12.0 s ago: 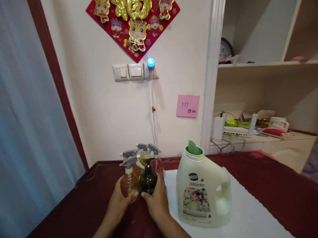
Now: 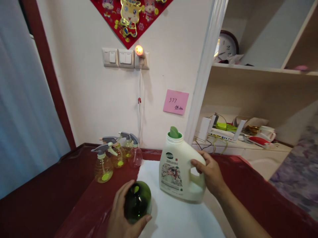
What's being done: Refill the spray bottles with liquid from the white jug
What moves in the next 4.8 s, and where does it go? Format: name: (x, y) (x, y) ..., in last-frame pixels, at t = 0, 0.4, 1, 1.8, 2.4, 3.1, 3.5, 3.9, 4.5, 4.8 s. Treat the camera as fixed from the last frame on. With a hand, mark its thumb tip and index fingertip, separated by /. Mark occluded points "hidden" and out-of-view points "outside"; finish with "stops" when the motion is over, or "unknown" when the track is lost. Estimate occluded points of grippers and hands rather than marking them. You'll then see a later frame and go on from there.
white detergent jug: (180, 171) (210, 176) (209, 180) (207, 174) (203, 173) stops
dark green round bottle: (138, 202) (156, 187) stops
left hand: (144, 205)/(132, 183) (160, 198)/(152, 173) (160, 200)/(151, 176) stops
right hand: (191, 159)/(193, 153) (210, 160)/(211, 152) (202, 178)/(199, 164) (195, 180)/(194, 164) (191, 179)/(191, 163) stops

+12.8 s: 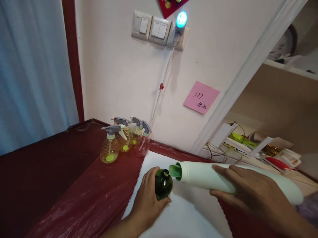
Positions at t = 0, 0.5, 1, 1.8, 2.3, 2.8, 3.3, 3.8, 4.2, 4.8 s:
white detergent jug: (231, 180) (231, 179) (230, 180) (231, 179) (231, 179) (231, 179) (231, 179) (230, 179) (222, 182) (208, 159)
right hand: (217, 188)/(216, 169) (217, 187)/(217, 169) (216, 190)/(217, 169) (217, 189)/(216, 169) (217, 189)/(216, 168) (216, 189)/(216, 169) (217, 189)/(217, 169) (216, 187)/(215, 170) (214, 189)/(215, 171) (222, 151)/(225, 148)

